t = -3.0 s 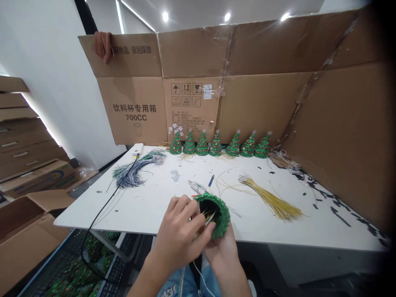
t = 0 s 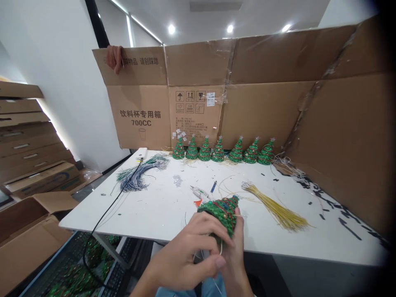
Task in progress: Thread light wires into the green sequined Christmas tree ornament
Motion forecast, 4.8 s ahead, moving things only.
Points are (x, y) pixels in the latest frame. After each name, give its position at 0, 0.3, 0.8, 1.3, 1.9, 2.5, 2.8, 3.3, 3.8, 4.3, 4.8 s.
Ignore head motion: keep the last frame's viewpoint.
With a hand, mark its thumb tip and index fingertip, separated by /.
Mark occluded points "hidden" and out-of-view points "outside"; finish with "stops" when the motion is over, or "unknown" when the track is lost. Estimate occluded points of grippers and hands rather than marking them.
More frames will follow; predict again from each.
green sequined Christmas tree ornament: (223, 215) (221, 215) (224, 216) (228, 220) (227, 222) (228, 224) (226, 224) (230, 226) (226, 221) (219, 216) (224, 218)
thin yellow and white light wires: (207, 254) (209, 260) (214, 242) (207, 236) hidden hidden hidden hidden hidden hidden hidden
left hand: (222, 255)/(216, 275) (219, 234)/(212, 258) (218, 241)/(203, 248) (215, 229)/(217, 237) (212, 225)/(211, 234) (214, 228)/(213, 246) (214, 230)/(212, 249) (216, 232)/(214, 253) (209, 227)/(212, 246) (206, 219)/(208, 233) (212, 226)/(214, 241)

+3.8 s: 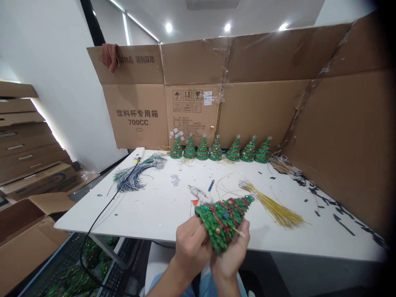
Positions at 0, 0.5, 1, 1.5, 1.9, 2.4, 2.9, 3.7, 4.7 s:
green sequined Christmas tree ornament: (223, 220) (216, 215) (221, 217) (221, 220) (221, 222) (223, 224) (220, 222) (231, 219) (235, 222)
left hand: (206, 226)/(209, 245) (202, 219)/(204, 232) (209, 225)/(211, 240) (211, 228)/(206, 248) (215, 232)/(212, 247) (216, 234)/(215, 248) (214, 235)/(217, 246) (214, 227)/(213, 237) (224, 235)/(218, 247)
right hand: (244, 218)/(231, 202) (238, 218)/(229, 202) (249, 223)/(234, 203) (251, 229)/(234, 206) (252, 233)/(237, 209) (258, 243)/(239, 210) (250, 234)/(236, 209) (262, 225)/(243, 205) (270, 230)/(244, 209)

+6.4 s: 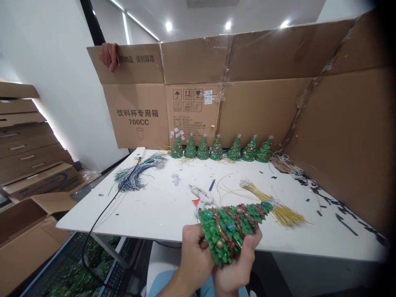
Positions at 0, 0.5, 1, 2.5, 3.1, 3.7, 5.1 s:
green sequined Christmas tree ornament: (230, 230) (242, 227) hidden (230, 228) (227, 228) (227, 228) (216, 217)
thin yellow and white light wires: hidden (219, 236) (203, 253) hidden hidden hidden hidden
left hand: (220, 238)/(203, 250) (222, 247)/(212, 253) (228, 260)/(210, 267) (223, 235)/(213, 246) (222, 239)/(210, 248) (226, 239)/(215, 245) (214, 225)/(209, 234)
right hand: (249, 232)/(251, 216) (262, 228)/(254, 210) unknown

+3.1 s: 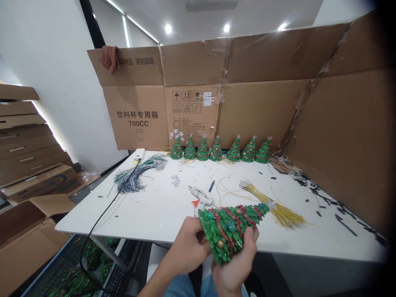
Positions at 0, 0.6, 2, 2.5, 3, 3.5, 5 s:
green sequined Christmas tree ornament: (229, 229) (229, 229) (218, 218) stops
left hand: (224, 240)/(212, 249) (228, 241)/(217, 246) (216, 227)/(211, 235) (216, 227)/(210, 235) (217, 230)/(204, 240) stops
right hand: (249, 225)/(246, 215) (248, 224)/(246, 216) (221, 221)/(235, 207) (227, 219)/(236, 206) (234, 223)/(238, 208) (229, 221)/(238, 208) (224, 221)/(236, 205)

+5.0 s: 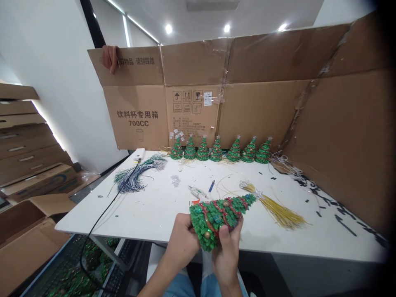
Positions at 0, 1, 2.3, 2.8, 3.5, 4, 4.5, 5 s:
right hand: (223, 221)/(235, 205) (228, 219)/(235, 205) (230, 227)/(238, 210) unknown

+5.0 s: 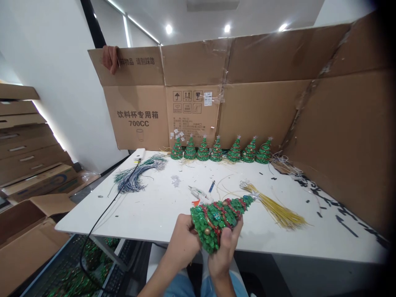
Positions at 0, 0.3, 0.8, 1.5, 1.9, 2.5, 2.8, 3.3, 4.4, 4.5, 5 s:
green sequined Christmas tree ornament: (218, 220) (219, 221) (220, 222) (219, 220) (217, 219) (218, 219) (215, 217) (214, 216) (211, 216) stops
thin yellow and white light wires: hidden hidden hidden (191, 261) (188, 261) (192, 254) (194, 251) (191, 252) (195, 258) stops
left hand: (216, 230)/(207, 239) (216, 230)/(209, 240) (218, 234)/(208, 241) (214, 229)/(211, 238) (213, 228)/(211, 236) (215, 228)/(214, 235) (213, 225)/(212, 231) (214, 226)/(212, 232) (211, 225)/(196, 234) stops
right hand: (227, 224)/(237, 207) (228, 225)/(238, 209) (234, 230)/(240, 211) (226, 222)/(237, 207) (224, 221)/(234, 206) (228, 221)/(236, 206) (223, 218)/(234, 204) unknown

